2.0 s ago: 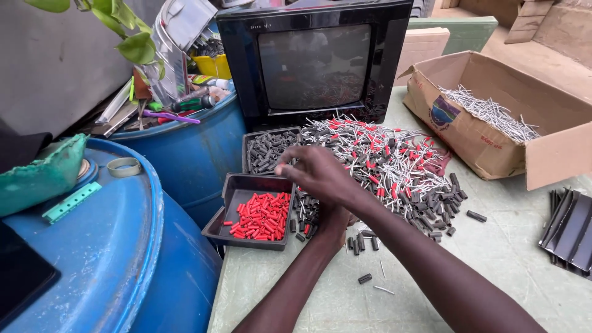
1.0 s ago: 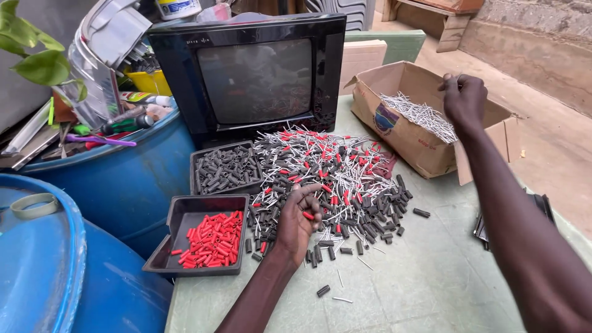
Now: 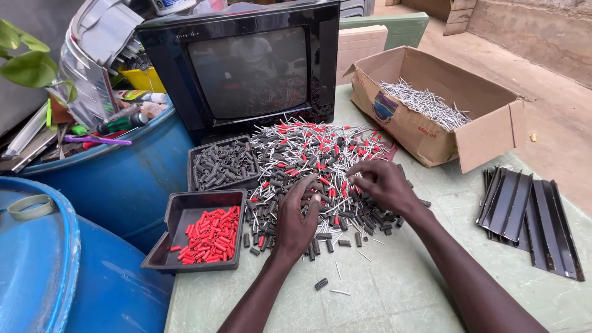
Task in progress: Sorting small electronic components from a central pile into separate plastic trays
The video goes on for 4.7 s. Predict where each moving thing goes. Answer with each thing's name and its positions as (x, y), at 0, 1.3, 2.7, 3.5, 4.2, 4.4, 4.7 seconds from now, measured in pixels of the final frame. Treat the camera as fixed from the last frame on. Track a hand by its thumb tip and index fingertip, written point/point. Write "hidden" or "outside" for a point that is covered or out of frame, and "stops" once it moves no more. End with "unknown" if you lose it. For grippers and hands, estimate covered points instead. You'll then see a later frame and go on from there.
red-capped wire component: hidden (333, 193) (324, 185) (327, 185) (323, 183) (322, 183) hidden
left hand: (315, 199)/(316, 175) (317, 202)/(324, 190) (317, 189)/(327, 183) (330, 194)/(331, 198) (332, 191)/(335, 194) (333, 189)/(335, 192) (336, 199)/(339, 207)
right hand: (353, 183)/(346, 178) (345, 200)/(346, 192) (323, 198)/(324, 201) (328, 187)/(327, 190) (330, 176)/(331, 181) (331, 175)/(332, 180) (353, 160)/(352, 164)

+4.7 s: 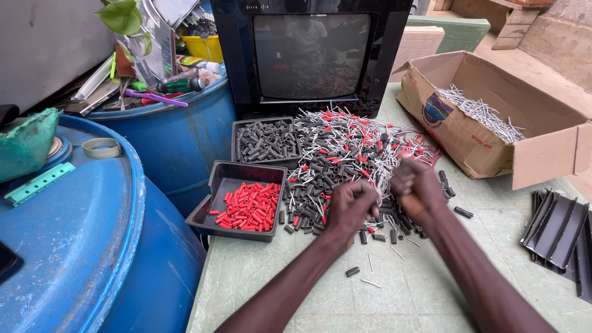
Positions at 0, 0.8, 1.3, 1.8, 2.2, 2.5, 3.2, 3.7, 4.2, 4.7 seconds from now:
bunch of short white wires: hidden hidden (347, 178) (362, 184) (361, 185) (359, 182) (362, 183) (348, 180) hidden hidden
handful of red sleeves: hidden hidden hidden hidden hidden hidden hidden hidden (402, 207) (392, 222)
left hand: (378, 192)/(381, 200) (354, 192)/(347, 199) (350, 172)/(353, 172) (356, 170)/(363, 174) (350, 172)/(356, 176) (354, 172)/(357, 179) (367, 180)/(366, 182) (346, 172)/(349, 174) (347, 173)/(349, 170) (367, 251)/(361, 251)
right hand: (399, 157)/(398, 160) (366, 178)/(370, 177) (350, 185)/(350, 193) (364, 185)/(363, 197) (365, 185)/(365, 197) (364, 185)/(368, 200) (365, 195)/(370, 207) (362, 190)/(362, 206) (379, 197)/(374, 211) (376, 227)/(377, 229)

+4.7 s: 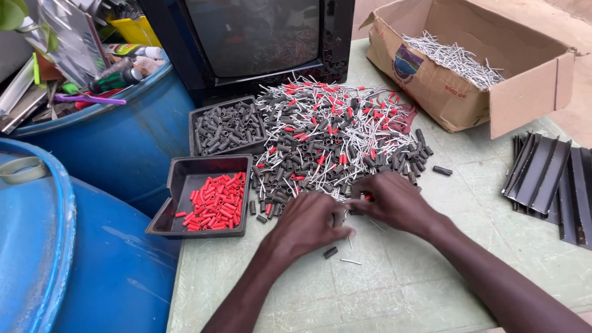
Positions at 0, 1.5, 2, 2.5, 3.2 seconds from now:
handful of red sleeves: (367, 196) hidden hidden (331, 143) (340, 145)
red-capped wire component: hidden hidden hidden (300, 145) (312, 152)
left hand: (342, 231)/(337, 232) (321, 161)/(325, 161) (293, 162)/(303, 155) (305, 158)/(308, 151) (315, 158)/(324, 155)
right hand: (351, 204)/(353, 205) (341, 190)/(342, 188) (317, 142)/(316, 138) (301, 147)/(297, 143) (308, 148)/(310, 149)

